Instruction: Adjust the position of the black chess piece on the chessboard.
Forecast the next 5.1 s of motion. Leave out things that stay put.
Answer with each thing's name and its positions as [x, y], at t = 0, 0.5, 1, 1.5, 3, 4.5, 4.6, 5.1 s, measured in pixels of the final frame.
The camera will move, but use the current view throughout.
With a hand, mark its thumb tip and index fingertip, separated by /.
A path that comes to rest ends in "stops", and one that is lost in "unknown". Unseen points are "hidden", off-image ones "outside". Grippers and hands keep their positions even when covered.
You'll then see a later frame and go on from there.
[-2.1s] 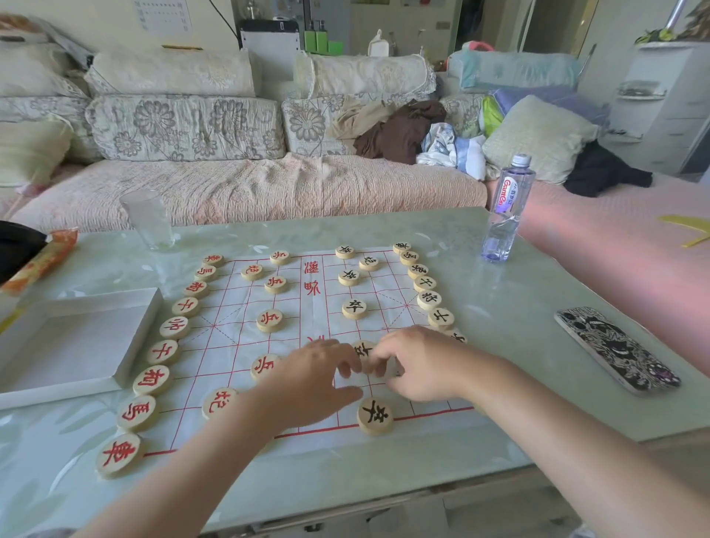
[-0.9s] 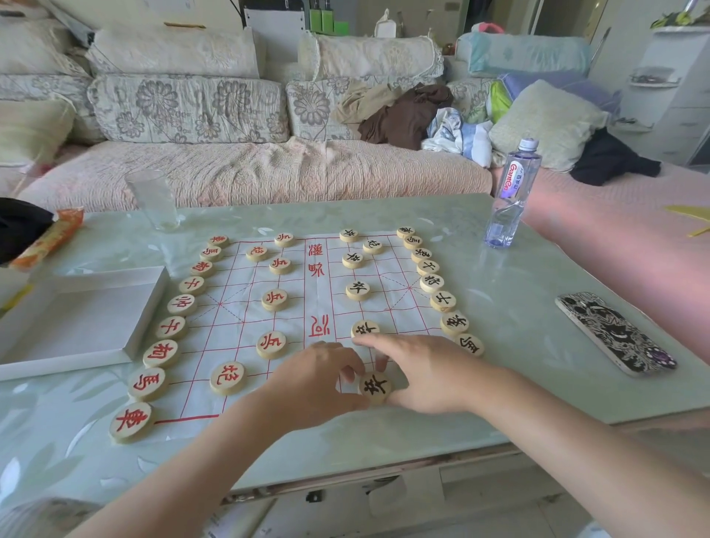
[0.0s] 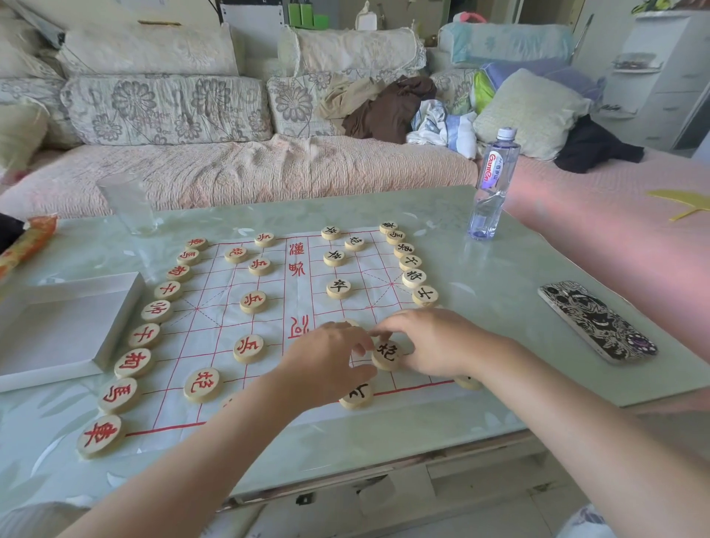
black chariot piece (車): [468, 382] [468, 382] [468, 382] [468, 382] [471, 373] stops
left hand: [376, 364]/[376, 345] [374, 354]/[377, 335] [379, 353]/[382, 329] [384, 356]/[381, 334] [468, 382]/[465, 351] [465, 383]/[460, 349] [466, 380]/[463, 351] [450, 345]/[454, 337]
right hand: [390, 354]/[367, 330] [403, 346]/[368, 313] [386, 353]/[374, 310] [383, 359]/[370, 310] [471, 383]/[476, 360] [469, 380]/[463, 353] [467, 382]/[463, 355] [469, 336]/[445, 327]

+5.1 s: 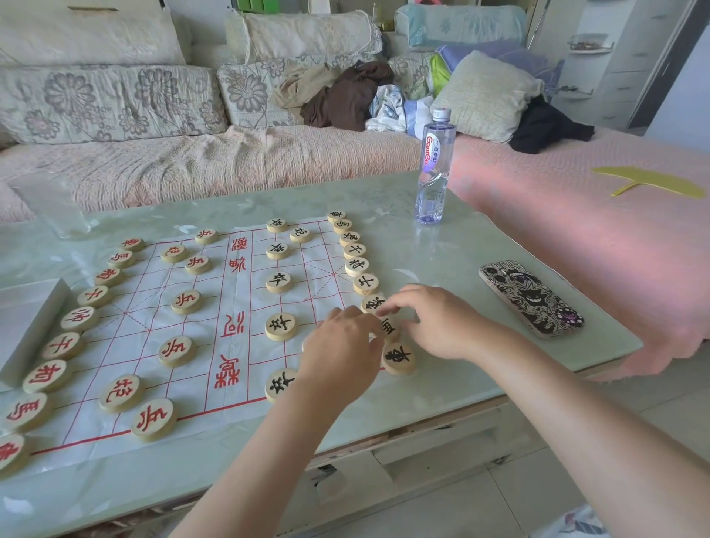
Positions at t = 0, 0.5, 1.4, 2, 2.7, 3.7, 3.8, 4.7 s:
left hand: [379, 332]/[384, 324] [371, 331]/[385, 321] [363, 314]/[362, 292] [364, 305]/[363, 292] [357, 287]/[352, 275] [353, 270]/[347, 257] [354, 271]/[347, 258] [347, 270]/[343, 258]
right hand: [400, 322]/[377, 314] [404, 330]/[385, 316] [402, 307]/[391, 294] [385, 299]/[374, 290] [368, 283]/[369, 277] [363, 263]/[362, 259] [365, 262]/[359, 258] [358, 258]/[353, 253]

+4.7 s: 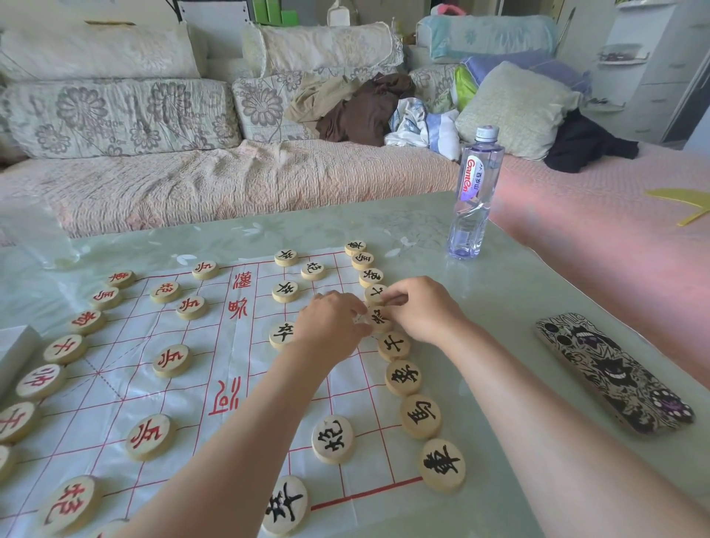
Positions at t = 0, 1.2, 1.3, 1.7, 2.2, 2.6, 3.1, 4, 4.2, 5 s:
left hand: [369, 322]/[364, 306] [364, 308]/[362, 292] [360, 301]/[361, 288] [357, 298]/[360, 287] [360, 302]/[357, 284] [370, 303]/[356, 293] [370, 301]/[359, 287] [373, 326]/[373, 305] [378, 323]/[375, 306] [377, 298]/[364, 284]
right hand: [383, 307]/[377, 301] [400, 289]/[393, 287] [402, 288]/[390, 284] [388, 289]/[382, 288] [379, 282]/[383, 279] [384, 285]/[377, 279] [381, 285]/[382, 284] [392, 309]/[386, 304] [390, 312]/[387, 306] [388, 288]/[381, 294]

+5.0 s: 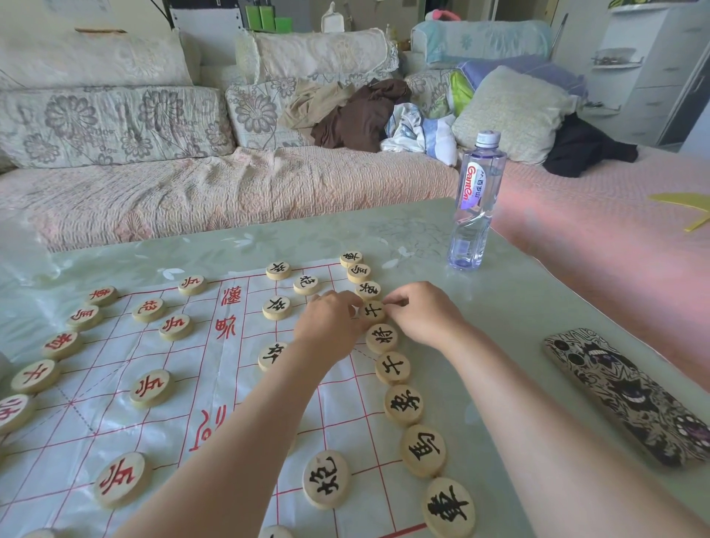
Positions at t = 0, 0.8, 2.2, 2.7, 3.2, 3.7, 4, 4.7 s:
left hand: [375, 315]/[360, 299] [345, 282]/[357, 284] [368, 289]/[355, 273] [345, 275]/[345, 264] [341, 273]/[347, 260] [345, 271]/[348, 258] [344, 273]/[347, 257] [348, 279]/[349, 257]
right hand: [387, 304]/[379, 310] [378, 288]/[373, 283] [373, 290]/[372, 279] [380, 265]/[375, 258] [372, 266]/[357, 264] [371, 267]/[362, 263] [369, 266]/[362, 259] [364, 265]/[353, 264]

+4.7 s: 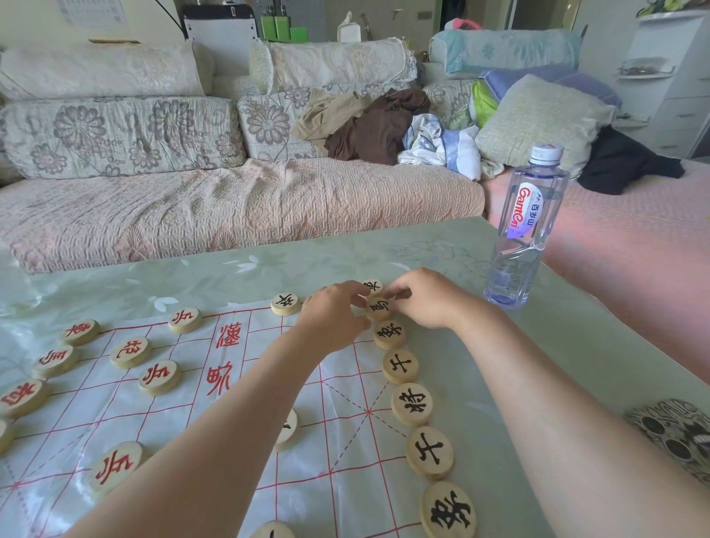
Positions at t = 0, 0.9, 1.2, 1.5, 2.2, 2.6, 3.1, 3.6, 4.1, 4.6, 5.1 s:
left hand: [367, 318]/[368, 290] [348, 290]/[351, 271] [357, 290]/[357, 269] [361, 292]/[358, 277] [310, 287]/[320, 273] [295, 313]/[308, 298] [302, 325]/[311, 306] [300, 323]/[303, 299] [308, 322]/[308, 302] [263, 294]/[268, 281] [269, 311]/[270, 288]
right hand: [386, 301]/[373, 299] [393, 279]/[385, 265] [369, 290]/[379, 280] [374, 291]/[375, 276] [350, 283]/[336, 266] [301, 332]/[314, 316] [304, 328]/[311, 304] [323, 322]/[301, 285] [314, 327]/[300, 304] [304, 289]/[296, 271] [295, 304]/[295, 304]

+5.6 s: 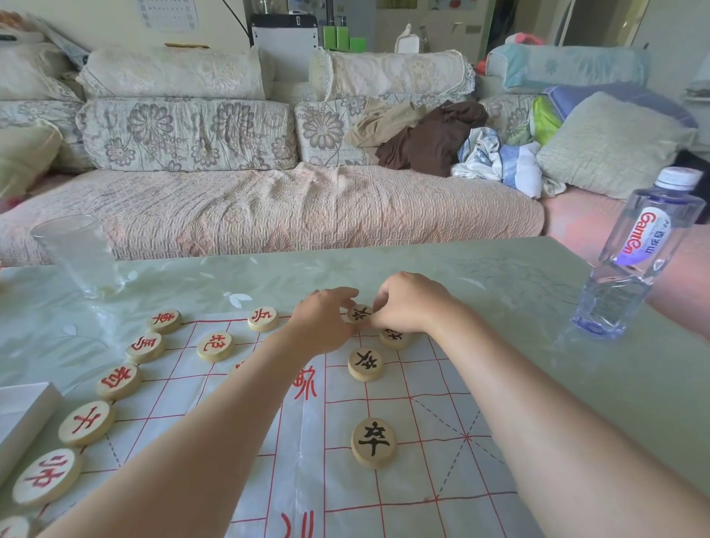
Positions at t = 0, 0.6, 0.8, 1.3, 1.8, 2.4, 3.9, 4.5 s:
black soldier piece (卒): [365, 364] [365, 364] [365, 364] [365, 364] [367, 362] [368, 372] [360, 370] [360, 382]
left hand: [366, 321]/[354, 289] [364, 320]/[356, 286] [367, 320]/[354, 295] [357, 322]/[347, 290] [350, 369]/[350, 340] [351, 380]/[350, 341] [351, 380]/[348, 345] [355, 443]/[363, 403]
right hand: [366, 322]/[379, 318] [380, 308]/[364, 296] [379, 311]/[362, 298] [371, 307]/[361, 290] [400, 360]/[363, 346] [402, 361]/[361, 336] [378, 365]/[365, 335] [360, 465]/[371, 416]

